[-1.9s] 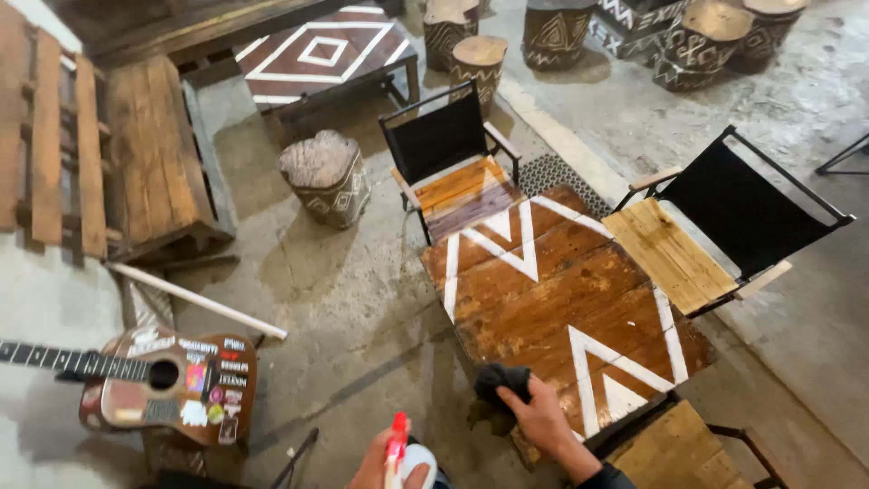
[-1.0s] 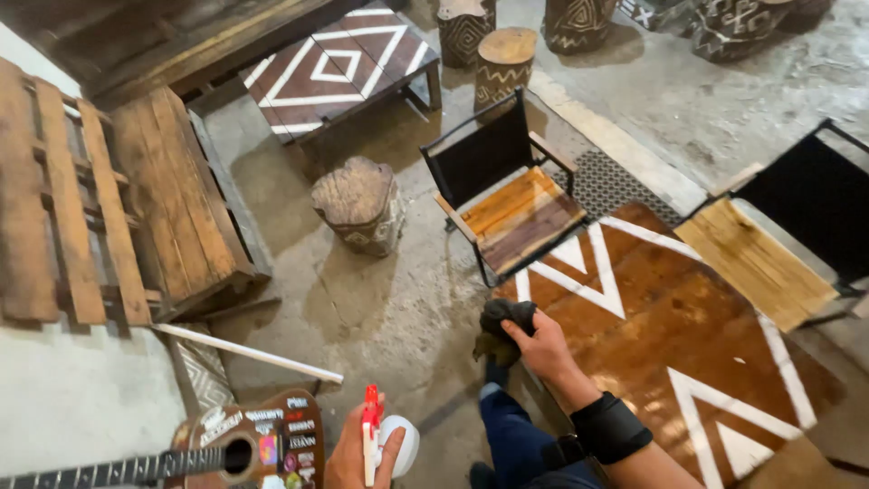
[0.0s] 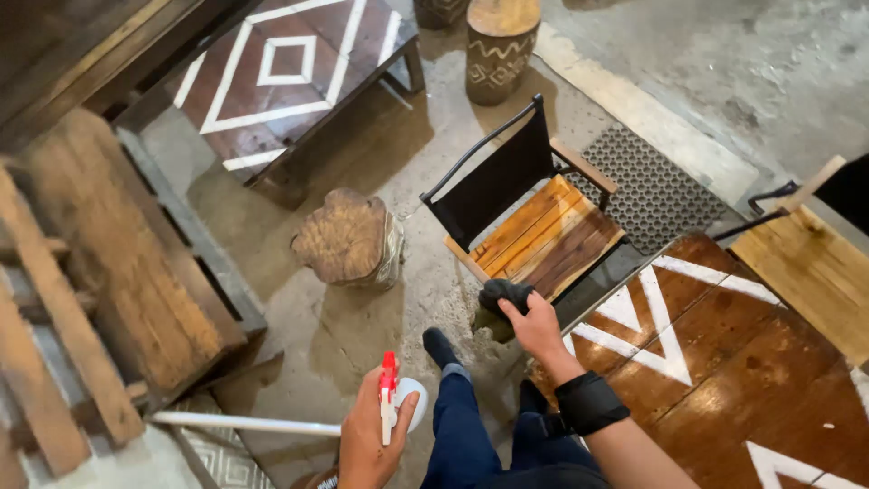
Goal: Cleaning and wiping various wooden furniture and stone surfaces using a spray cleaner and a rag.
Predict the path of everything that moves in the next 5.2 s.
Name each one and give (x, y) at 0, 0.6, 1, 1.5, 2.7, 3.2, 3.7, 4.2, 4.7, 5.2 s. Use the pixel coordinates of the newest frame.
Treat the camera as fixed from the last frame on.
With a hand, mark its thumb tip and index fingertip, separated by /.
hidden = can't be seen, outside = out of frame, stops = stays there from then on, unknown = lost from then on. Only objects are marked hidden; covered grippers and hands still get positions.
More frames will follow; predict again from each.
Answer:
white spray bottle with red nozzle: (398, 401) (381, 258) (396, 263) (404, 284) (434, 249) (434, 265) (462, 258) (489, 248) (485, 253) (454, 229)
dark grey-green rag: (501, 303) (476, 252) (485, 254) (461, 245) (493, 283) (496, 281) (498, 281) (500, 281) (500, 276) (471, 253)
left hand: (412, 393)/(389, 362) (393, 264)/(389, 235) (407, 266)/(397, 242) (408, 291)/(396, 270) (440, 253)/(440, 238) (441, 270)/(437, 261) (469, 262)/(467, 252) (496, 253)/(497, 244) (494, 259)/(493, 249) (462, 237)/(460, 220)
right hand: (502, 302)/(509, 291) (477, 250)/(484, 252) (475, 256)/(480, 256) (457, 255)/(462, 256) (488, 301)/(491, 285) (490, 293)/(492, 279) (491, 293)/(494, 280) (490, 293)/(494, 280) (489, 290)/(493, 274) (458, 260)/(460, 253)

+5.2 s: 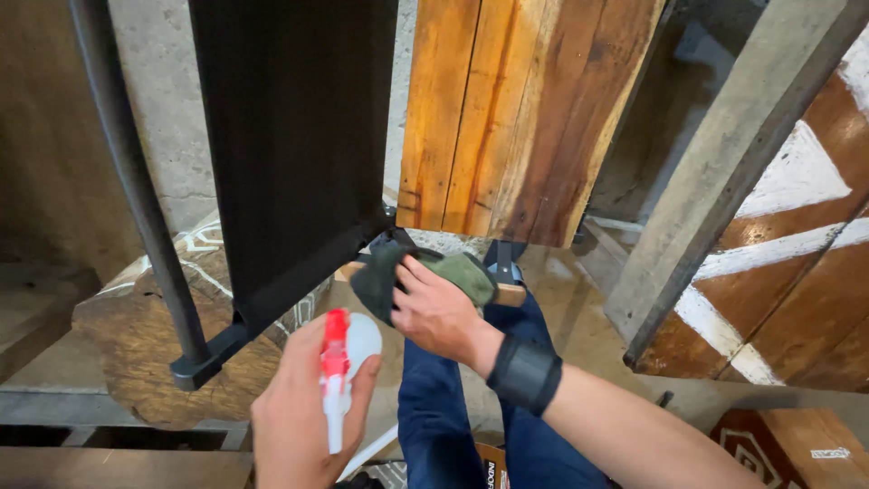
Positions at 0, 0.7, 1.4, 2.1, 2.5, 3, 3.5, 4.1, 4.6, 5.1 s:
white spray bottle with red nozzle: (344, 367) (341, 392) (364, 375) (368, 320) (368, 324) (383, 326) (395, 342) (403, 338) (390, 342) (411, 329)
dark grey-green rag: (407, 278) (490, 294) (433, 202) outside outside (464, 158) (479, 213) outside (602, 31) (601, 83)
left hand: (377, 360)/(336, 320) (372, 388)/(330, 342) (395, 373)/(344, 330) (398, 329)/(358, 295) (400, 334)/(358, 301) (411, 334)/(372, 299) (423, 351)/(381, 309) (432, 359)/(396, 320) (417, 377)/(391, 330) (438, 367)/(412, 310)
right hand: (401, 323)/(389, 299) (529, 331)/(522, 320) (460, 240)/(458, 234) (433, 27)/(432, 1) outside (478, 193)/(452, 167) (497, 242)/(501, 239) outside unknown

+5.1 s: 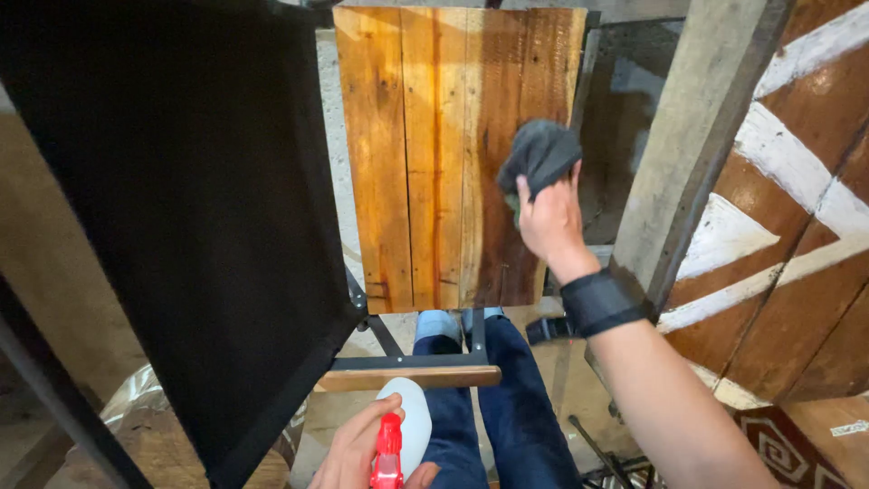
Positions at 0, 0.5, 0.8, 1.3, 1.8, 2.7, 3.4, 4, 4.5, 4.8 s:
white spray bottle with red nozzle: (398, 435) (414, 432) (430, 412) (428, 327) (444, 241) (401, 195) (368, 275) (369, 268) (351, 256) (364, 246)
dark grey-green rag: (539, 158) (517, 245) (512, 255) (518, 183) (525, 83) (518, 101) (500, 181) (462, 106) (394, 56) (379, 152)
left hand: (429, 470)/(396, 414) (448, 457)/(405, 405) (469, 439)/(424, 382) (465, 346)/(426, 295) (483, 260)/(441, 201) (434, 200)/(398, 143) (421, 274)/(374, 265) (413, 267)/(368, 231) (394, 257)/(347, 214) (409, 249)/(364, 201)
right hand: (520, 181)/(523, 158) (521, 280)/(503, 251) (512, 290)/(501, 253) (496, 213)/(503, 187) (497, 117)/(506, 95) (491, 138)/(509, 118) (476, 212)/(483, 188) (440, 142)/(440, 103) (367, 81)/(370, 48) (387, 191)/(389, 186)

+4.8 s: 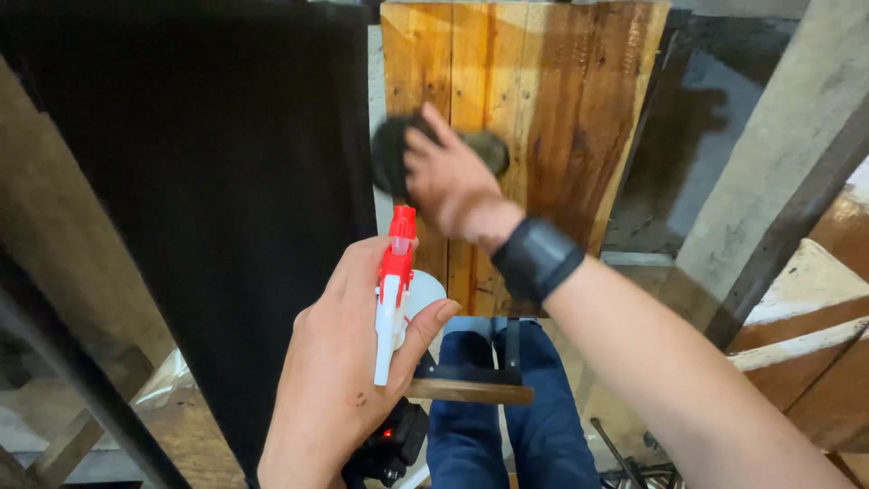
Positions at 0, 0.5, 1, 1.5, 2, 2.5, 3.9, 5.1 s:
white spray bottle with red nozzle: (403, 292) (439, 298) (466, 300) (421, 288) (403, 282) (417, 272) (423, 293) (381, 300)
dark grey-green rag: (421, 155) (540, 210) (588, 144) (576, 46) (450, 202) (426, 51) (453, 94) (475, 197)
left hand: (452, 300)/(406, 239) (487, 304)/(437, 251) (513, 317)/(467, 278) (465, 297)/(421, 243) (447, 291)/(402, 238) (457, 280)/(415, 217) (467, 300)/(422, 237) (423, 308)/(381, 245)
right hand: (427, 196)/(429, 190) (522, 245)/(523, 223) (557, 165)/(579, 131) (554, 55)/(571, 35) (462, 238)/(440, 212) (415, 90)/(411, 53) (449, 143)/(454, 111) (485, 236)/(473, 214)

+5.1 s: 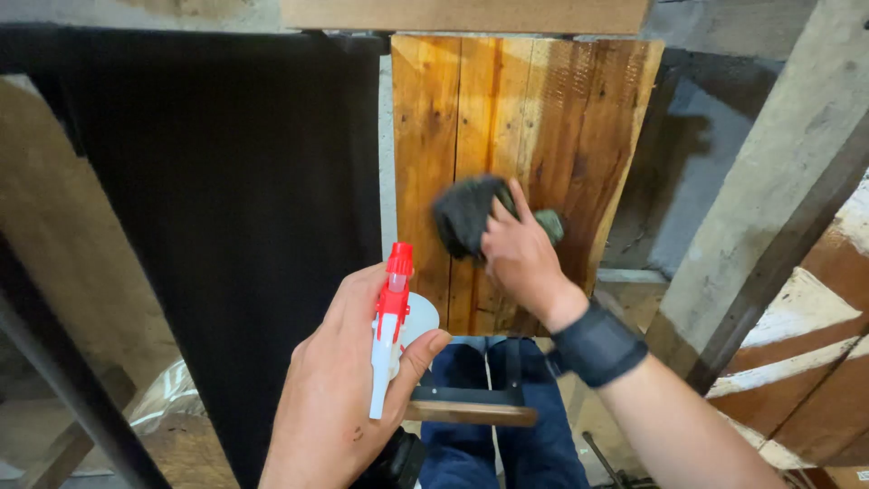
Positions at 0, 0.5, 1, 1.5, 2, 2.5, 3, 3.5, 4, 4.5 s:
white spray bottle with red nozzle: (399, 323) (413, 330) (440, 342) (457, 312) (432, 338) (428, 342) (441, 355) (476, 405) (405, 322) (342, 340)
dark grey-green rag: (478, 215) (564, 165) (590, 110) (572, 133) (570, 103) (557, 182) (522, 310) (586, 224) (633, 34) (516, 7)
left hand: (442, 331)/(398, 268) (458, 339)/(415, 276) (480, 353)/(438, 274) (498, 332)/(457, 250) (479, 344)/(430, 270) (474, 339)/(424, 273) (493, 359)/(441, 286) (526, 398)/(463, 340) (459, 315)/(402, 252) (393, 331)/(336, 258)
right hand: (488, 253)/(476, 232) (553, 193)/(559, 157) (576, 141)/(585, 111) (557, 151)/(581, 109) (557, 118)/(585, 83) (557, 212)/(555, 172) (549, 336)/(511, 304) (594, 241)/(597, 215) (619, 80)/(618, 31) (443, 92)/(434, 58)

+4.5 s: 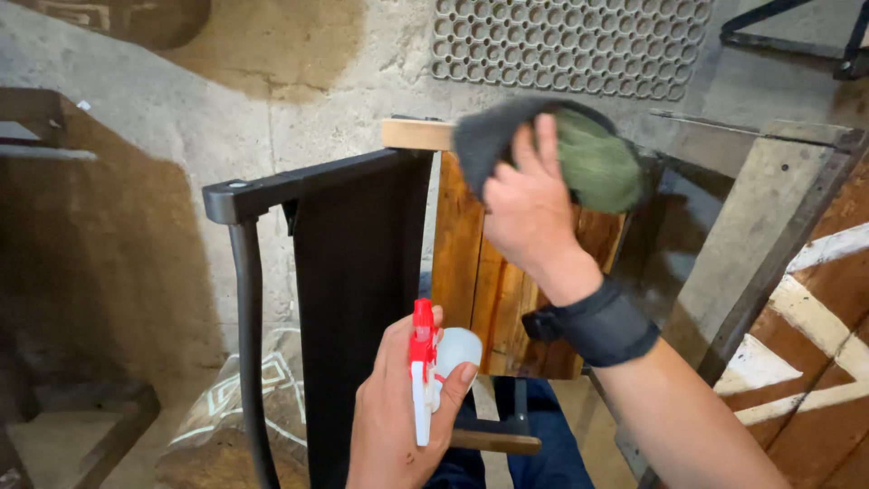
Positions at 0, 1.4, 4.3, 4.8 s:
white spray bottle with red nozzle: (434, 364) (503, 450) hidden hidden
dark grey-green rag: (547, 149) (611, 228) hidden hidden
left hand: (469, 360)/(429, 310) (533, 455)/(491, 387) unknown
right hand: (493, 196)/(489, 174) (622, 252)/(622, 216) unknown

